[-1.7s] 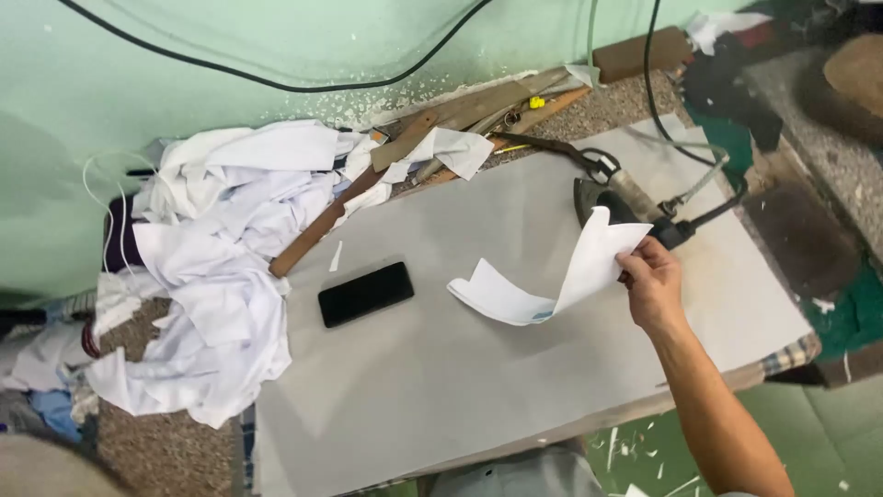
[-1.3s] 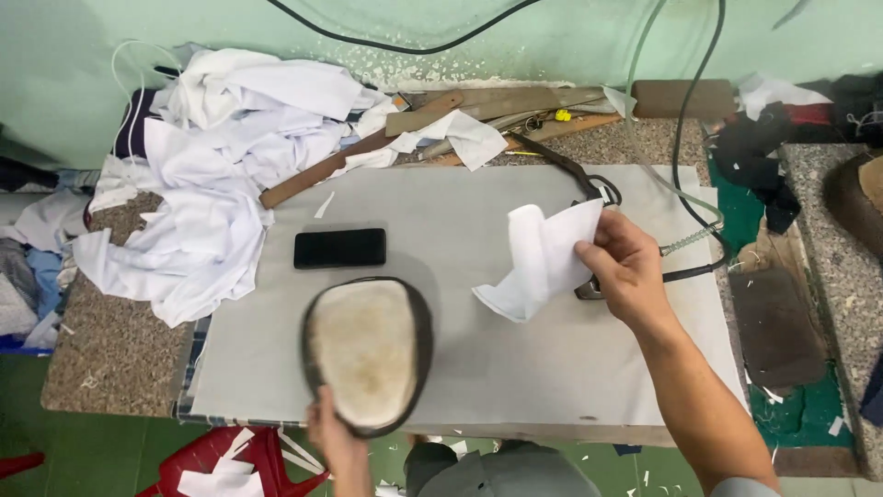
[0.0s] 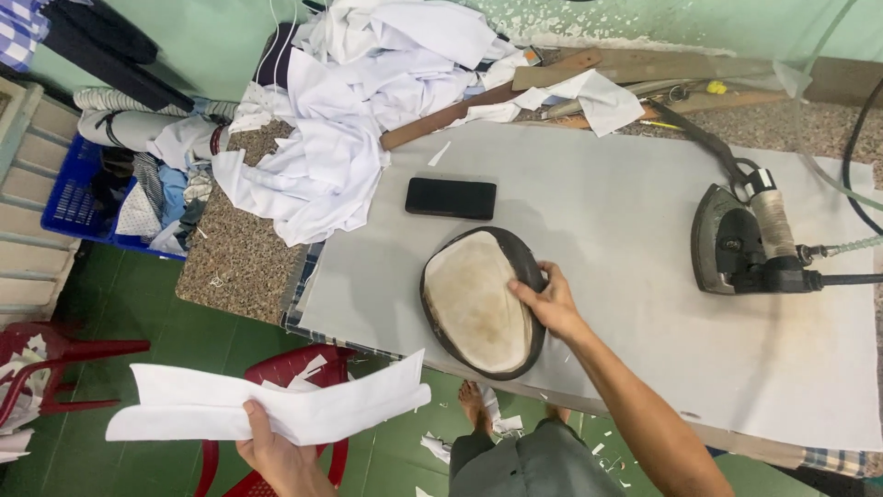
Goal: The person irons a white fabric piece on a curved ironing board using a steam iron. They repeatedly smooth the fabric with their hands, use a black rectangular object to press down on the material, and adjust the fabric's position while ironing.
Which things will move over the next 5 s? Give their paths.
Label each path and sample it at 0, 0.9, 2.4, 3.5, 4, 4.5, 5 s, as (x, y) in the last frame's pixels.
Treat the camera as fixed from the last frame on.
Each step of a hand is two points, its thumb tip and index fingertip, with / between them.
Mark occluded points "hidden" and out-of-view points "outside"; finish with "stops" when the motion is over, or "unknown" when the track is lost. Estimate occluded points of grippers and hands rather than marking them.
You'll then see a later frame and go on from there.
white fabric collar piece: (269, 411) (413, 286) (410, 277) (435, 281) (442, 271) (388, 269) (388, 269)
oval pressing pad with dark rim: (483, 304) (488, 315) (488, 315) (552, 337) (553, 326) (447, 311) (480, 291)
steam iron: (752, 246) (742, 243) (658, 320) (662, 315) (659, 302) (606, 248) (625, 411)
left hand: (253, 401)/(245, 394) (386, 277)/(354, 283) (465, 325)/(459, 292) (498, 351)/(458, 343) (509, 293)/(488, 310) (388, 305)/(393, 303) (423, 290)/(426, 291)
right hand: (510, 283)/(530, 266) (739, 226)/(770, 208) (590, 334)/(604, 312) (642, 310)/(662, 276) (634, 279)/(662, 271) (571, 227)/(606, 226) (585, 434)/(610, 414)

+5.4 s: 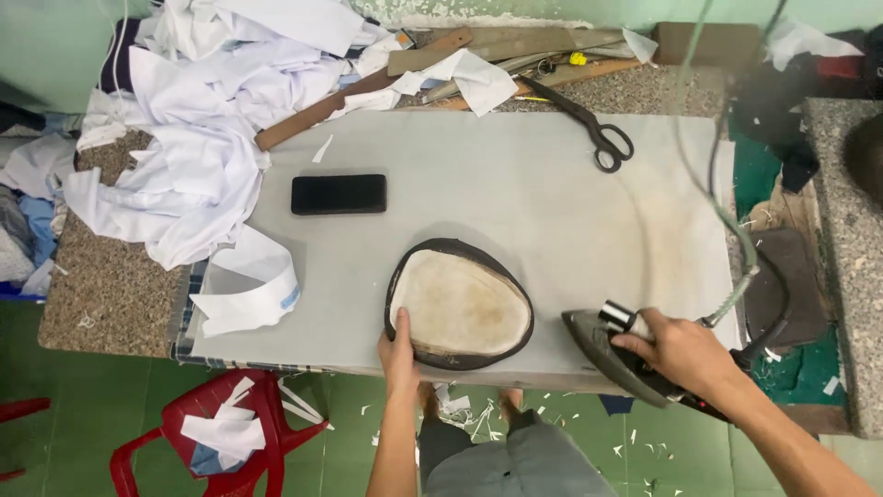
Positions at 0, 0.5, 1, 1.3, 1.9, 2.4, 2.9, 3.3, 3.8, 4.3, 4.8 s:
white fabric collar piece: (269, 287) (261, 291) (389, 283) (405, 292) (397, 316) (386, 304) (386, 299) (380, 294) (375, 287) stops
oval pressing pad with dark rim: (458, 304) (462, 304) (462, 304) (462, 304) (451, 328) stops
steam iron: (646, 359) (599, 279) (596, 279) (596, 278) (604, 282) (603, 282) (601, 280) (575, 322) (553, 333) (541, 326) (515, 317)
left hand: (403, 311)/(395, 317) (244, 327)/(261, 317) (424, 325)/(430, 304) (389, 315)/(376, 304) (392, 343)/(375, 333) (452, 355)/(434, 317) (470, 349)/(469, 335) (474, 343)/(473, 332) (475, 342)/(471, 330) (473, 340)/(468, 331) (440, 383)/(434, 345)
right hand: (614, 343)/(648, 335) (602, 301)/(620, 257) (622, 310)/(612, 278) (594, 316)/(596, 286) (509, 341)/(521, 319) (609, 329)/(629, 287) (582, 266)/(593, 242) (556, 319)/(564, 283) (521, 334)/(535, 310) (515, 331)/(525, 307) (484, 324)/(495, 297)

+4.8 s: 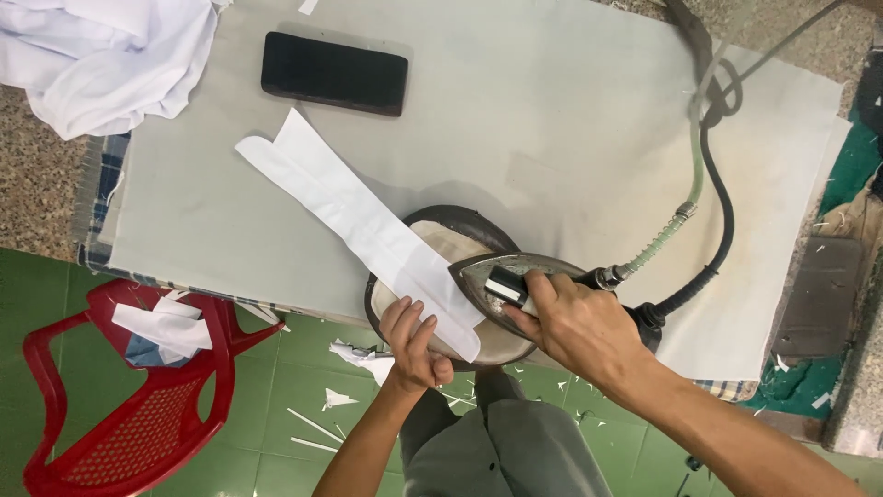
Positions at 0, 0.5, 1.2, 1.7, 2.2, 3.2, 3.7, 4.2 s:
steam iron: (545, 301) (499, 278) (493, 289) (495, 283) (511, 298) (484, 278) (481, 285) (488, 281)
black rectangular block: (334, 73) (334, 73) (334, 73) (334, 73) (334, 73) (334, 73) (442, 48) (438, 66)
left hand: (442, 369)/(438, 319) (379, 251)/(362, 221) (376, 150)/(356, 99) (445, 341)/(409, 303) (465, 346)/(405, 298) (400, 298)/(335, 254) (436, 108)/(458, 50) (446, 99)/(480, 45)
right hand: (512, 311)/(532, 278) (464, 284)/(487, 256) (464, 275)/(490, 243) (462, 286)/(494, 268) (470, 302)/(507, 286) (444, 264)/(478, 258) (447, 269)/(479, 257) (447, 273)/(480, 253)

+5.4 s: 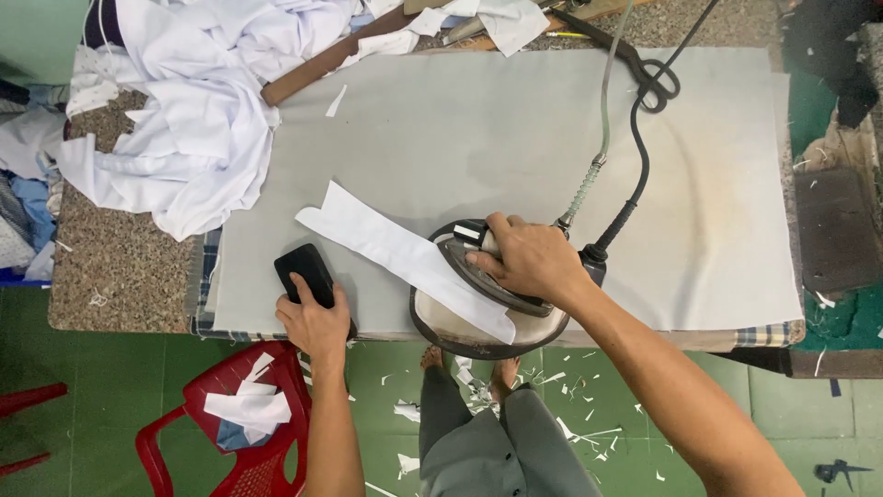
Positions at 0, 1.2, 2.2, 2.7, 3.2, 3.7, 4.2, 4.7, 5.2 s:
steam iron: (510, 265) (665, 265) (657, 262) (659, 258) (634, 291) (612, 301) (612, 300) (610, 301) (625, 310)
black rectangular block: (312, 289) (517, 279) (284, 273) (279, 280) stops
left hand: (333, 287)/(295, 277) (518, 308)/(536, 283) (306, 273)/(281, 259) (486, 315)/(484, 298) (523, 315)/(518, 293) (522, 314)/(519, 293) (523, 314)/(519, 293) (523, 312)/(519, 293) (484, 306)/(476, 281)
right hand: (472, 260)/(496, 235) (640, 235)/(668, 234) (638, 235)/(666, 225) (640, 231)/(662, 217) (609, 291)/(627, 259) (577, 301)/(593, 275) (576, 304)/(593, 280) (581, 310)/(591, 283) (593, 320)/(603, 290)

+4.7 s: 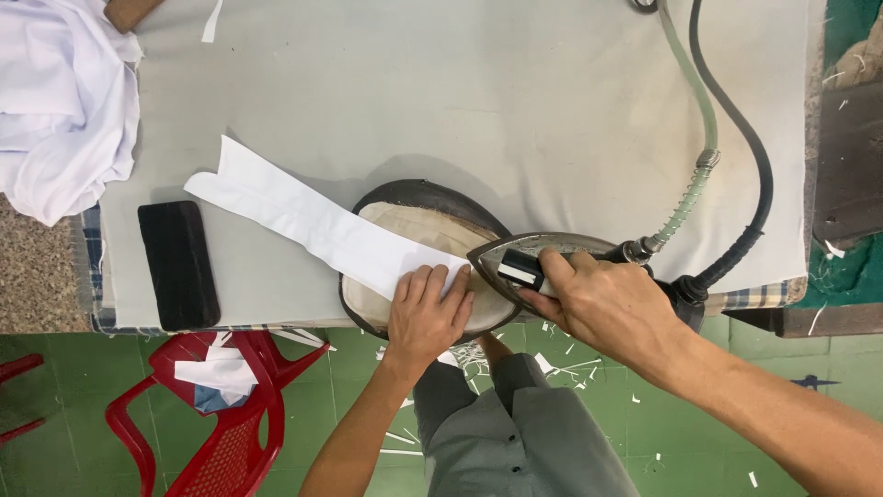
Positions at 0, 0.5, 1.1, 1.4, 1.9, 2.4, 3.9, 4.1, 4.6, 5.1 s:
white fabric collar piece: (330, 229) (330, 234) (298, 221) (298, 221) (298, 221) (298, 221) (308, 215) (308, 214) (317, 218) (323, 222)
steam iron: (573, 284) (591, 294) (427, 248) (399, 234) (419, 237) (421, 244) (438, 258) (439, 258) (445, 272) (454, 295)
left hand: (472, 292)/(468, 269) (421, 293)/(409, 262) (345, 329)/(319, 280) (404, 362)/(375, 336) (484, 293)/(383, 263) (363, 324)/(329, 306) (445, 359)/(436, 311) (445, 360)/(436, 310) (444, 368)/(436, 315) (434, 370)/(433, 325)
right hand: (537, 297)/(550, 260) (552, 307)/(566, 267) (380, 251)/(394, 212) (330, 221)/(370, 199) (361, 230)/(380, 191) (361, 245)/(391, 216) (368, 272)/(404, 242) (369, 269)/(406, 242) (394, 254)/(431, 241) (422, 259)/(462, 262)

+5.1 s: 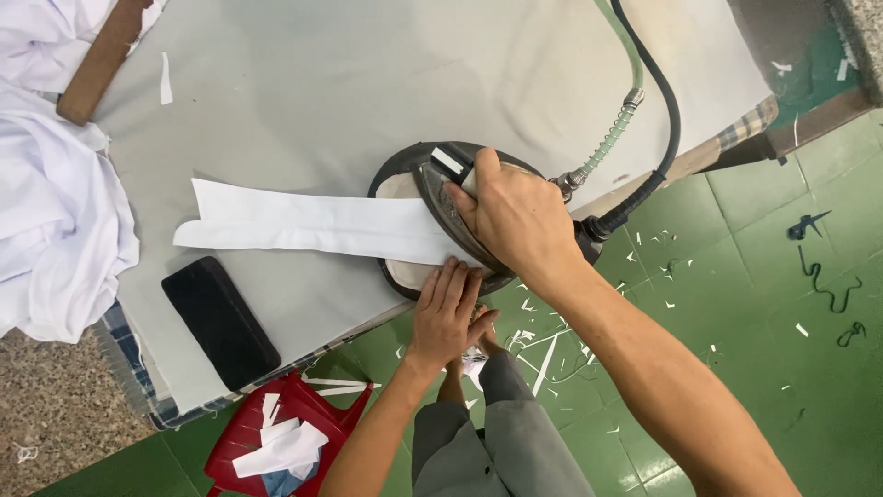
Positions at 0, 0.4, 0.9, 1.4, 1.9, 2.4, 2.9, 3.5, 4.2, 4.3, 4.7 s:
steam iron: (497, 214) (503, 223) (503, 228) (501, 225) (499, 208) (499, 223) (504, 232) (501, 236) (507, 231) (507, 238) (546, 235)
black rectangular block: (221, 323) (221, 323) (221, 323) (221, 323) (221, 323) (221, 323) (221, 323) (221, 323) (221, 323) (221, 336) (291, 300)
left hand: (499, 311)/(481, 270) (354, 309)/(299, 300) (264, 319)/(207, 311) (445, 283)/(412, 245) (439, 281)/(407, 241) (417, 291)/(380, 258) (249, 310)/(179, 316) (258, 321)/(204, 328) (255, 320)/(207, 326) (256, 326)/(215, 331) (332, 312)/(279, 300)
right hand: (455, 194)/(490, 183) (462, 202)/(499, 192) (465, 201)/(489, 174) (463, 203)/(489, 185) (451, 187)/(487, 182) (456, 196)/(493, 192) (464, 205)/(502, 196) (461, 204)/(503, 195) (460, 204)/(499, 195) (462, 209)/(497, 198) (498, 268)/(516, 239)

